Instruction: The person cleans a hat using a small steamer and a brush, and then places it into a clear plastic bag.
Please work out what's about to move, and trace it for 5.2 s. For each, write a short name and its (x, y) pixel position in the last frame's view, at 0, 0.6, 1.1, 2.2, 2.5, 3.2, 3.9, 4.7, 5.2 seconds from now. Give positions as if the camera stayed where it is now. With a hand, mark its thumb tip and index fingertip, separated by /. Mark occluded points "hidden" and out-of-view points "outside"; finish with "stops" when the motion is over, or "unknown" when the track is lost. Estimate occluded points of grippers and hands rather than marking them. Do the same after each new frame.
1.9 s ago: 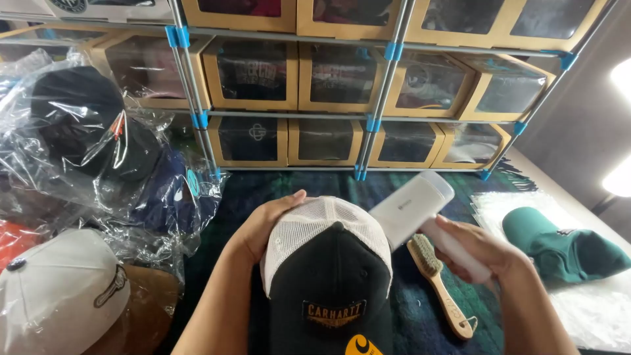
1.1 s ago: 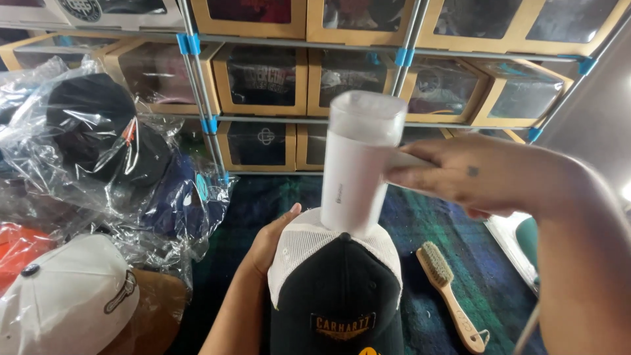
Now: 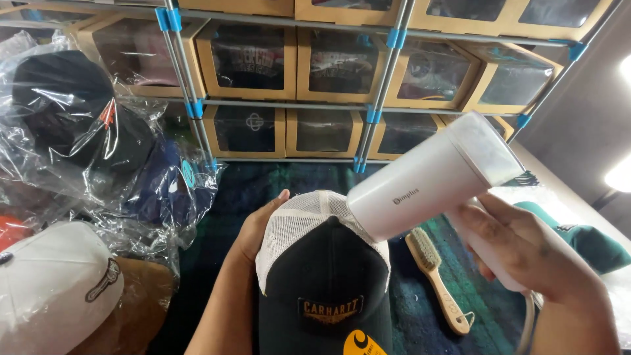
white handheld steamer: (437, 182) (348, 138) (439, 230) (455, 336) outside outside outside outside (454, 304)
black and white Carhartt cap: (324, 276) (325, 279) (325, 281) (321, 301) (313, 273) (317, 264) (310, 292) (320, 260) (318, 295)
left hand: (287, 193)/(298, 205) (289, 188)/(302, 202) (289, 191)/(300, 207) outside/(274, 327) outside/(305, 334) outside/(300, 337) outside/(288, 330) outside/(296, 334) outside/(310, 326)
right hand: (464, 213)/(444, 202) (377, 133)/(390, 159) (466, 250)/(444, 272) outside outside outside outside outside (492, 354)/outside

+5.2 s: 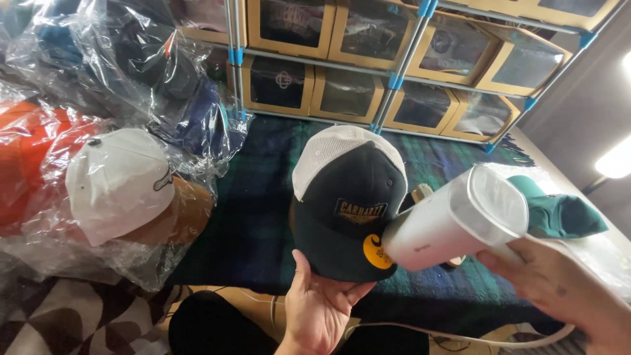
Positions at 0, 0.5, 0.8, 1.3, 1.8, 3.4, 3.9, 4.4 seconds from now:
white handheld steamer: (458, 220) (282, 185) (440, 228) (464, 234) (469, 171) hidden (383, 250) (346, 102)
black and white Carhartt cap: (348, 203) (359, 182) (350, 185) (351, 200) (348, 201) (360, 194) (346, 176) (350, 210)
left hand: (294, 253)/(337, 231) (268, 260)/(338, 234) (319, 250)/(326, 232) stops
right hand: (485, 252)/(479, 261) (312, 226)/(313, 192) (455, 279)/(442, 267) (450, 266)/(434, 275) (461, 221)/(459, 225) (364, 131)/(352, 126) (358, 120)/(341, 123) (356, 140)/(351, 143)

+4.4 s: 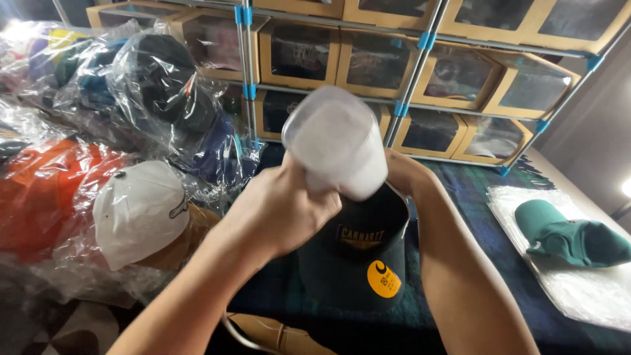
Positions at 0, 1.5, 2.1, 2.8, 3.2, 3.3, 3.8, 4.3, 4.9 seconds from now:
white handheld steamer: (335, 143) (259, 146) (389, 95) (257, 171) (254, 178) stops
wooden brush: (439, 232) (439, 232) (439, 232) (442, 236) (453, 221) (460, 199) (447, 203) (433, 207) (406, 190)
left hand: (333, 205)/(320, 177) (256, 179)/(255, 178) (372, 121)/(368, 107) (265, 184)/(263, 195) (266, 187)/(247, 196) (280, 198)/(270, 202) (316, 248)/(300, 226) (317, 246)/(301, 223) (315, 246)/(299, 221)
right hand: (358, 170)/(354, 173) (369, 180)/(375, 160) (371, 191)/(418, 154) (431, 246)/(451, 232) (469, 244)/(465, 225) (477, 233)/(472, 214) (406, 184)/(403, 193) (442, 251)/(438, 229) (415, 212)/(405, 216)

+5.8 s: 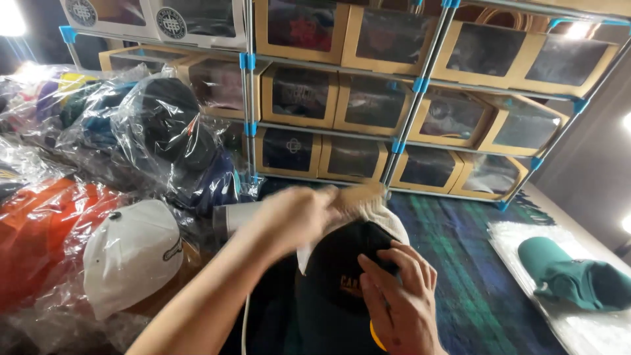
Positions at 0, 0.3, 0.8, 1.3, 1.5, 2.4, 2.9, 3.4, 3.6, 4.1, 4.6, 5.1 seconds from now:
black and white Carhartt cap: (350, 274) (348, 271) (351, 276) (350, 267) (350, 271) (353, 273) (356, 276) (355, 192) (349, 182) stops
wooden brush: (355, 199) (398, 204) (362, 197) (287, 261) (269, 267) (453, 282) (458, 282) stops
green cap: (575, 276) (575, 276) (575, 276) (575, 276) (575, 276) (575, 276) (575, 276) (575, 276) (575, 276) (575, 276) (581, 265) (578, 263)
clear plastic bag: hidden hidden hidden hidden hidden hidden hidden hidden hidden outside (615, 316) outside
left hand: (332, 211)/(323, 203) (376, 198)/(374, 195) (331, 212)/(330, 193) (282, 304)/(273, 271) (270, 306)/(254, 273) (288, 334)/(289, 314) (308, 258)/(296, 254) (321, 169)/(310, 170) (328, 159)/(320, 164) (386, 184)/(379, 163) (596, 287)/(575, 253) (556, 262)/(552, 258)
right hand: (368, 273)/(363, 254) (368, 269)/(360, 253) (372, 271)/(367, 256) (372, 272)/(365, 257) (364, 287)/(364, 264) (460, 292)/(463, 284) (413, 259)/(376, 257) (400, 175)/(380, 175) (385, 166)/(368, 169) (440, 199)/(438, 195) outside outside

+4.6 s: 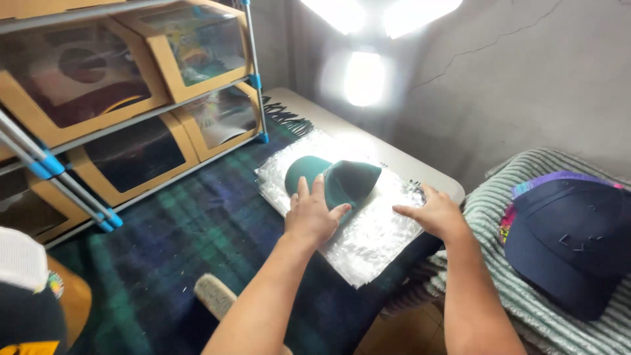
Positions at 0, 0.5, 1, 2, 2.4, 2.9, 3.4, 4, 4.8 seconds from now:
wooden brush: (217, 298) (217, 298) (217, 298) (228, 316) (258, 319) stops
clear plastic bag: (370, 217) (397, 210) (448, 157) outside outside outside hidden outside outside
left hand: (345, 209)/(321, 180) (314, 198)/(312, 191) (338, 207)/(314, 187) outside outside outside unknown
right hand: (397, 205)/(424, 185) (449, 167)/(446, 164) (536, 166)/(548, 154) (259, 352)/(250, 333) outside outside unknown

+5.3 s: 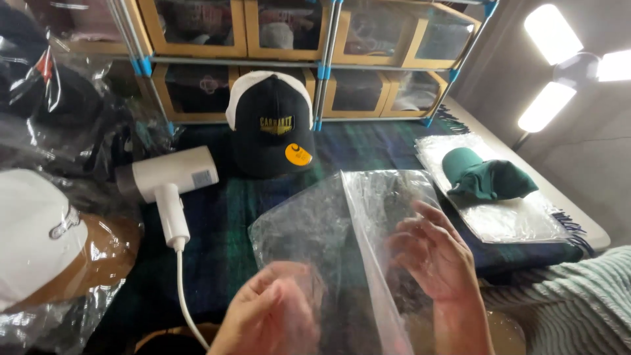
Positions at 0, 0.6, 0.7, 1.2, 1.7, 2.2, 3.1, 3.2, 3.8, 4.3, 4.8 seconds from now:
black and white Carhartt cap: (271, 123) (271, 123) (271, 123) (271, 123) (271, 123) (271, 123) (272, 126) (272, 123) (284, 153) (296, 239) (290, 236)
clear plastic bag: (350, 261) (300, 249) (301, 245) (312, 253) (308, 237) (301, 233) (289, 248) stops
left hand: (270, 277)/(298, 267) (183, 215)/(159, 207) (197, 215)/(161, 171) (285, 279)/(258, 229) (276, 246)/(253, 217) (248, 237)/(250, 225) (231, 143)/(231, 149) (238, 143)/(236, 144) (201, 137)/(214, 138) (226, 159)/(235, 153) (243, 203)/(250, 195)
right hand: (425, 222)/(415, 204) (386, 194)/(386, 185) (387, 193)/(387, 183) (392, 193)/(399, 165) (296, 229)/(305, 203) (295, 227)/(310, 204) (304, 151)/(306, 155) (314, 138)/(318, 138) (331, 167)/(320, 156) (343, 215)/(348, 203) (329, 196)/(325, 189)

